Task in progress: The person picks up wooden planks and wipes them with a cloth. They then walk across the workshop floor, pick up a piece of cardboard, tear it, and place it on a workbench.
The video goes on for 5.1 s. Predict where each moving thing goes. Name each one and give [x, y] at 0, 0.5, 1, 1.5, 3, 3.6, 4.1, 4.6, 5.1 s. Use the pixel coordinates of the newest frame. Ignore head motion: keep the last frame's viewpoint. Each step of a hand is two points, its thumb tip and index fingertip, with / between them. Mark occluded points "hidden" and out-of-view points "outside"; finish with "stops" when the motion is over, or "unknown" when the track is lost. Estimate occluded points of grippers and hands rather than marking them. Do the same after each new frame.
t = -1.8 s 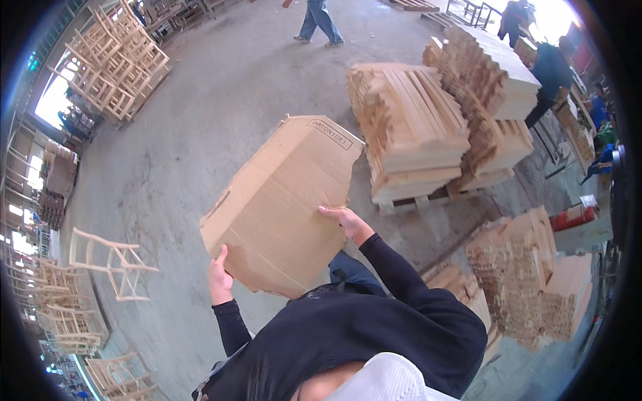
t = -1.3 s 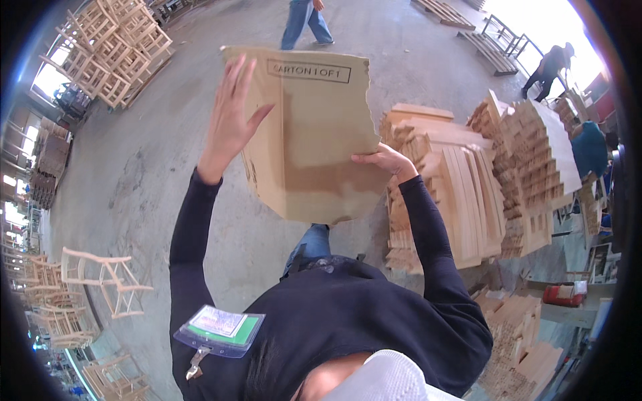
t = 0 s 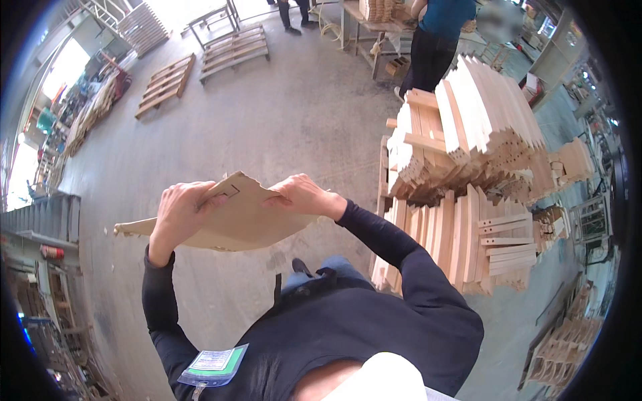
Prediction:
large printed cardboard sheet: [233, 216] [251, 67] [279, 12] outside outside outside outside outside outside
left hand: [221, 202]/[218, 196] [205, 51]/[206, 56] [220, 22]/[225, 23] [260, 4]/[264, 5] outside outside outside outside outside
right hand: [269, 206]/[268, 199] [304, 74]/[313, 54] [304, 33]/[310, 38] [318, 3]/[318, 4] outside outside outside outside outside

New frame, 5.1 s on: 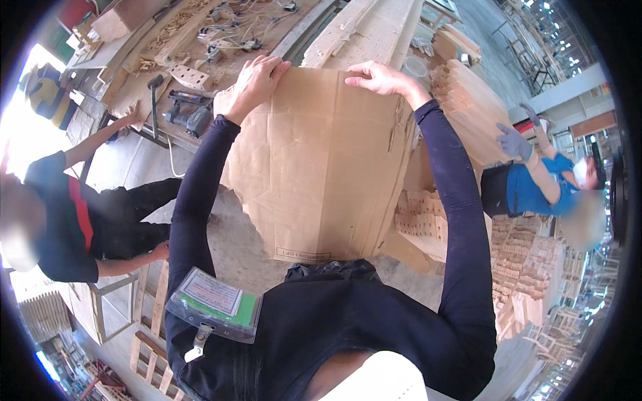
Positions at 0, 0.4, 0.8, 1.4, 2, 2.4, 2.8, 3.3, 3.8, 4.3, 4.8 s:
large printed cardboard sheet: [319, 165] [321, 169] [312, 179] [317, 185] [308, 188] [306, 188] [303, 162] [303, 178] [306, 197] [300, 180] [297, 187]
left hand: [289, 67]/[281, 67] [337, 102]/[330, 94] [338, 102]/[331, 93] [323, 119]/[308, 109] [309, 124]/[313, 123] [295, 120]/[298, 118] [294, 75]/[288, 70] [303, 100]/[303, 99] [311, 161]/[317, 154] [238, 173]/[206, 165] [243, 169]/[241, 167]
right hand: [341, 79]/[343, 79] [335, 80]/[346, 89] [339, 78]/[350, 94] [336, 77]/[347, 89] [328, 79]/[338, 87] [311, 76]/[320, 82] [365, 94]/[375, 76] [322, 112]/[322, 95] [318, 111]/[318, 93] [315, 115]/[315, 96] [317, 145]/[313, 128]

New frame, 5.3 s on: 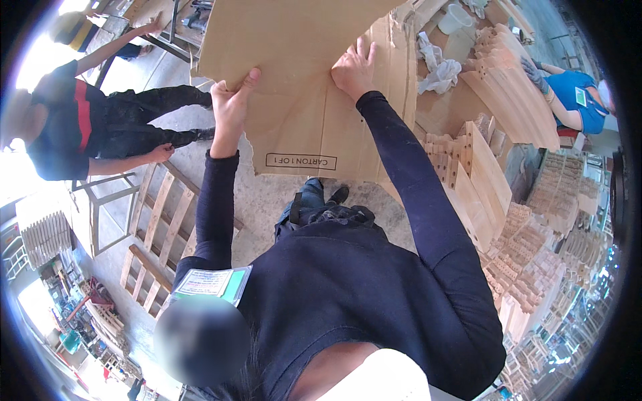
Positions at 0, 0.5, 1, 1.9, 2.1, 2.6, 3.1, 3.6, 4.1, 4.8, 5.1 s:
large printed cardboard sheet: [296, 75] [293, 77] [280, 76] [186, 174] [155, 212] [138, 249] [47, 291] outside outside outside outside
narrow creased cardboard strip: hidden hidden hidden [386, 59] [376, 65] [359, 86] [355, 90] [363, 93] [363, 93] [363, 93] [361, 76]
left hand: [255, 74]/[255, 71] [237, 69]/[238, 68] [253, 84]/[254, 84] [228, 172]/[228, 165] [203, 218]/[199, 203] [146, 274]/[140, 259] [66, 332]/[59, 321] outside outside [306, 144]/[297, 142] [320, 130]/[316, 125]
right hand: [338, 59]/[343, 53] [327, 51]/[326, 32] [335, 56]/[338, 45] [334, 49]/[331, 32] [331, 46]/[329, 29] [336, 44]/[337, 28] [327, 46]/[334, 28] [336, 65]/[348, 42] [339, 73]/[351, 48] [345, 67]/[355, 42] [369, 53]/[375, 37]

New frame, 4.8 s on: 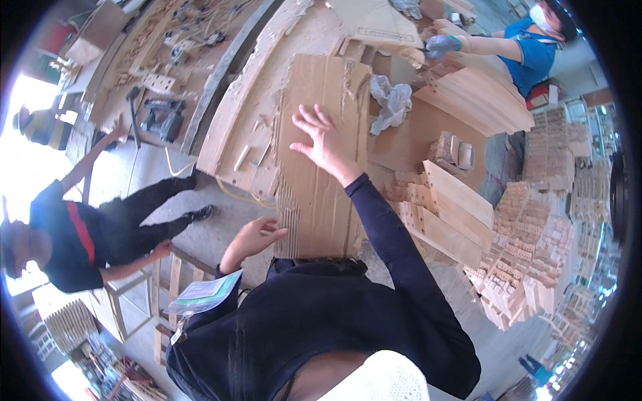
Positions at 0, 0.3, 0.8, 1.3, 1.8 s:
narrow creased cardboard strip: [323, 155] [313, 145] [286, 98] [280, 101] [290, 103]
left hand: [281, 229]/[274, 226] [288, 218]/[285, 210] [232, 137]/[217, 144] [233, 132]/[219, 137] [242, 115]/[229, 118]
right hand: [294, 146]/[297, 116] [311, 128]/[312, 107] [348, 159]/[347, 143] [304, 151]/[306, 135] [286, 166]/[289, 162]

